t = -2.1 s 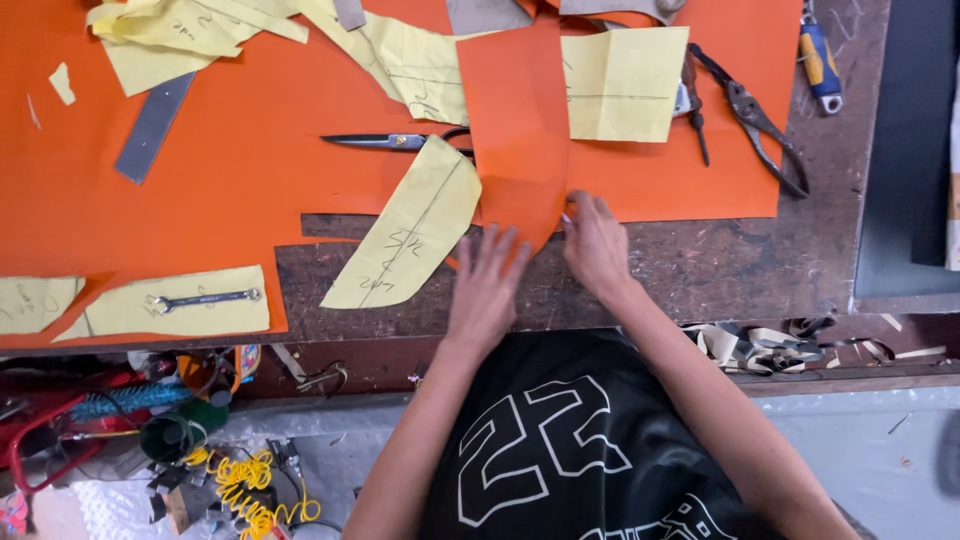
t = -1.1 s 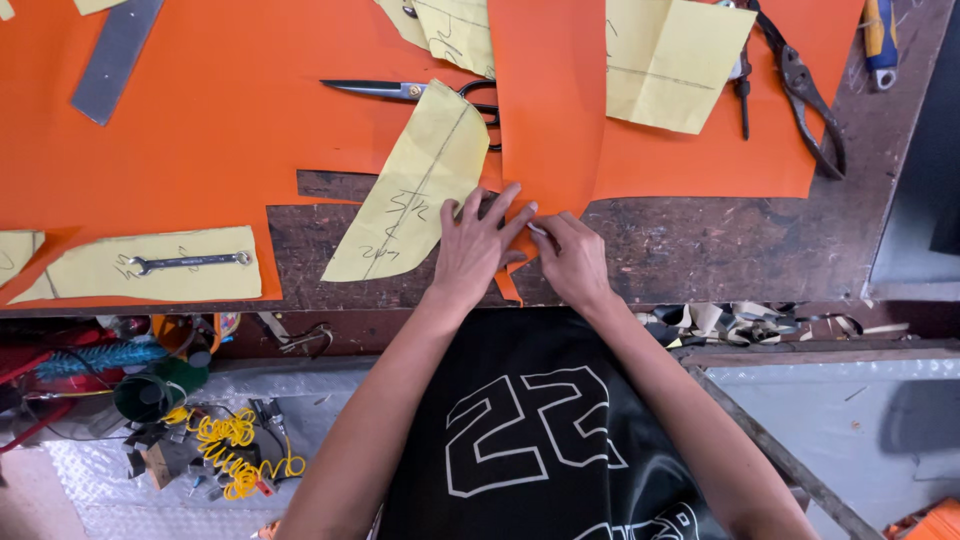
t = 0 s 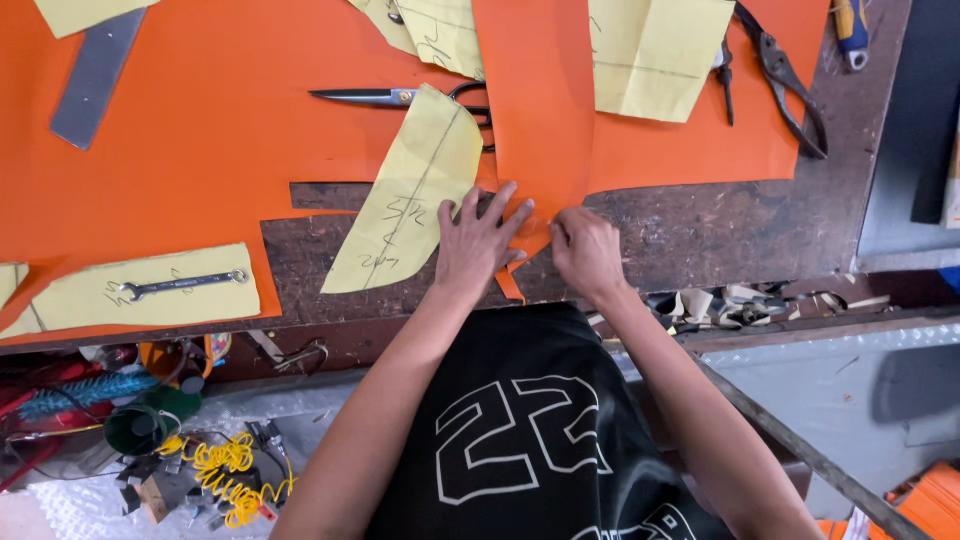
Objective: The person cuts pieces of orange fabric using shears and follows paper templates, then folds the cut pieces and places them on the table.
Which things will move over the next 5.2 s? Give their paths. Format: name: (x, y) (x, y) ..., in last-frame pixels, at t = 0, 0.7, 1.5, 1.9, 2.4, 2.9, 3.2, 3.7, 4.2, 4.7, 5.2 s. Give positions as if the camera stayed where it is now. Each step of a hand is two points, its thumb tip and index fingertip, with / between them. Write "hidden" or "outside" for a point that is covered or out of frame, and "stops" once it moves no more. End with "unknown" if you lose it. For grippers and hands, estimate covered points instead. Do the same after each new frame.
curved orange fabric piece: (540, 105) (540, 117) (542, 129) (548, 151) outside stops
curved yellow paper template: (410, 198) (410, 198) (435, 204) (489, 55) outside outside outside outside outside outside outside
squarish yellow paper template: (654, 57) (654, 57) (654, 57) (654, 57) (673, 19) outside outside outside outside outside outside
small white chalk: hidden (563, 239) (589, 155) hidden hidden hidden hidden hidden outside hidden hidden
left hand: (520, 259)/(528, 201) (514, 269)/(528, 199) (414, 208)/(407, 196) (440, 24)/(430, 13) outside outside outside outside outside outside outside
right hand: (555, 226)/(559, 225) (567, 241)/(569, 239) (571, 181)/(574, 158) (582, 151)/(607, 116) (719, 62)/(738, 32) (620, 12)/outside (333, 17)/outside outside outside outside outside

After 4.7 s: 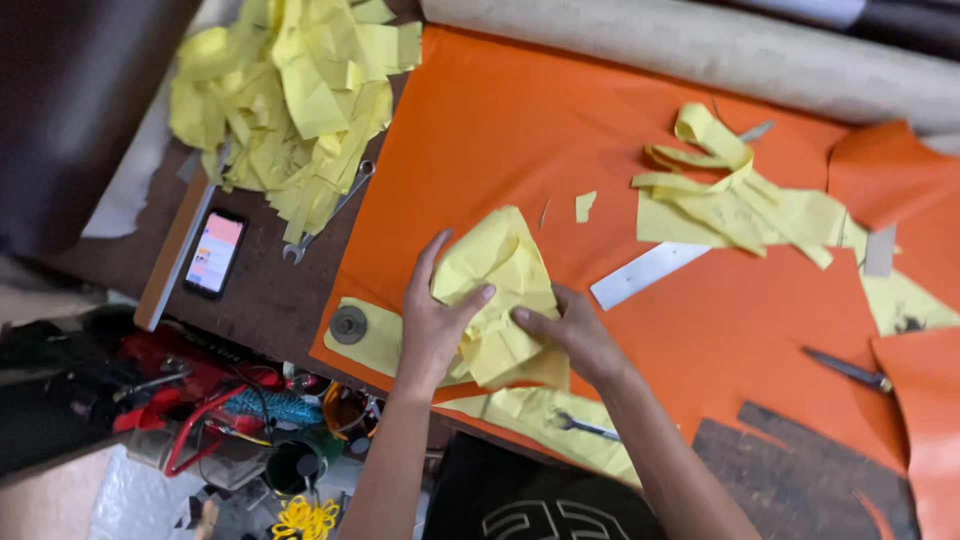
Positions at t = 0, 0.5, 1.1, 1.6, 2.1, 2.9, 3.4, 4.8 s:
curved orange fabric piece: (930, 413) (930, 413) (930, 413) (930, 413) (930, 413) (930, 413) (930, 413) (842, 416)
curved yellow paper template: (495, 297) (396, 119) outside outside outside outside hidden hidden
squarish yellow paper template: (502, 300) (403, 148) hidden hidden hidden hidden hidden hidden
thin orange fabric scrap: (879, 519) (879, 519) (879, 519) (879, 519) (879, 519) (879, 519) (879, 519) outside
long steel wrench: (329, 212) (329, 212) (329, 212) (329, 212) (398, 123) outside hidden hidden
left hand: (491, 293)/(453, 237) (368, 81)/(333, 25) outside outside (391, 119)/(393, 108) (403, 52)/(409, 36) (527, 218)/(545, 209) outside
right hand: (521, 314)/(518, 294) (494, 207)/(481, 209) (451, 199)/(447, 208) (462, 216)/(453, 223) (467, 229)/(460, 234) (500, 289)/(495, 286) (613, 425)/(601, 412) outside

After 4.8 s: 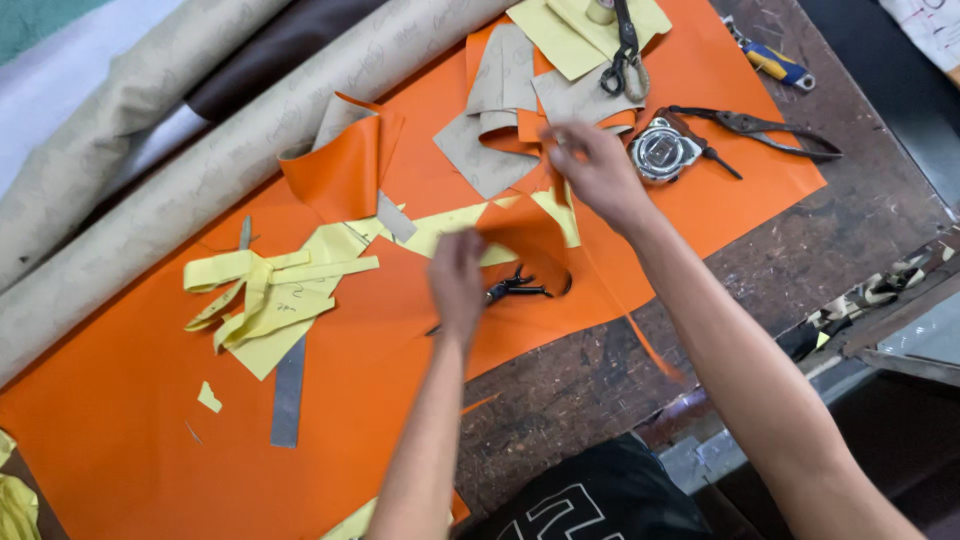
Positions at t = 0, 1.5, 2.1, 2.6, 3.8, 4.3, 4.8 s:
long pointed yellow paper template: (333, 516) (333, 516) (334, 526) (334, 529) outside outside (337, 531)
left hand: (466, 239)/(469, 231) (432, 474)/(425, 460) outside outside outside outside outside
right hand: (554, 153)/(548, 132) (312, 168)/(310, 158) (397, 491)/(370, 459) (394, 482)/(372, 451) outside outside (442, 255)/(424, 242)

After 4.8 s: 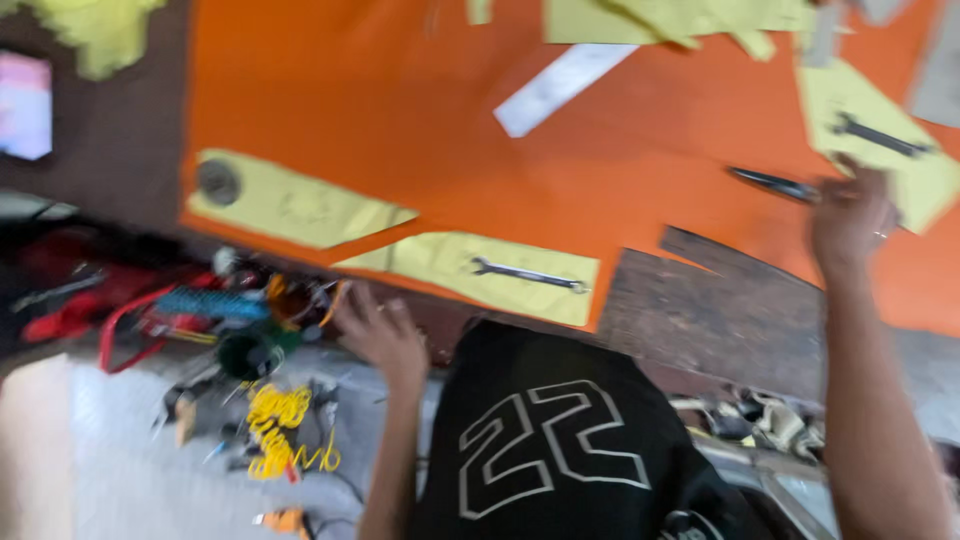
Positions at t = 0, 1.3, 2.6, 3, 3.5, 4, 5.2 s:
long pointed yellow paper template: (487, 273) (493, 260) (487, 265) (477, 265) (475, 269) (477, 270) (515, 258)
left hand: (397, 303)/(355, 283) (470, 274)/(409, 252) (421, 265)/(359, 252) (411, 266)/(340, 230) (286, 228)/(237, 217) (295, 225)/(228, 214) (525, 283)/(478, 239)
right hand: (825, 185)/(838, 161) (596, 252)/(596, 237) (442, 228)/(416, 213) (428, 228)/(408, 213) (444, 233)/(425, 219) (449, 235)/(430, 219) (633, 251)/(625, 226)

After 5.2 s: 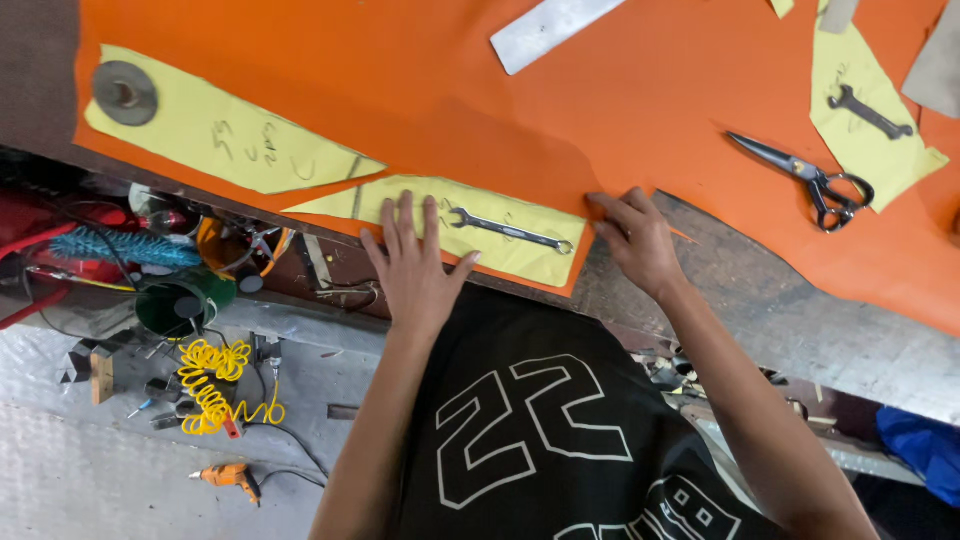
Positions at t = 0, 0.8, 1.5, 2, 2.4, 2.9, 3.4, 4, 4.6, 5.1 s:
long pointed yellow paper template: (468, 225) (469, 220) (463, 219) (447, 221) (453, 219) (455, 219) (462, 219) (466, 224) stops
left hand: (478, 254)/(427, 200) (488, 256)/(434, 193) (428, 230)/(356, 187) (417, 230)/(328, 198) (411, 231)/(318, 203) (407, 228)/(311, 203) (406, 228)/(310, 196) (408, 231)/(312, 200) (412, 231)/(374, 188) (442, 228)/(391, 182)
right hand: (598, 225)/(592, 197) (578, 232)/(587, 215) (580, 220)/(585, 200) (433, 203)/(402, 165) (443, 208)/(408, 165) (449, 199)/(417, 157) (590, 230)/(591, 199) (578, 225)/(585, 221) (562, 274)/(572, 225) (554, 288)/(574, 225)

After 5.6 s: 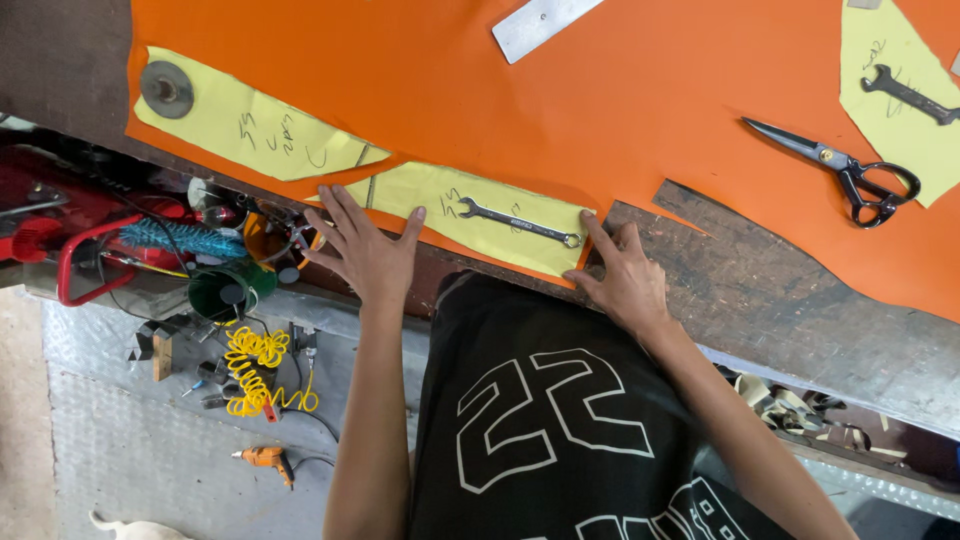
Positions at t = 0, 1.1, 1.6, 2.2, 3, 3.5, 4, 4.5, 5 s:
dark open-ended wrench: (910, 96) hidden hidden (540, 182) (438, 177) stops
silver combination wrench: (518, 224) (518, 224) (518, 224) (518, 224) (518, 224) (518, 224) (486, 241) (430, 219) (432, 217)
long pointed yellow paper template: (473, 214) (453, 237) (454, 233) (446, 229) (420, 212) (420, 212) (420, 212) (420, 212) (445, 215)
left hand: (422, 211)/(334, 190) (376, 227)/(307, 213) (354, 228)/(316, 204) (355, 230)/(312, 206) (351, 228)/(310, 201) (350, 229)/(308, 201) (354, 229)/(311, 198) (349, 230)/(305, 200) (345, 225)/(299, 197)

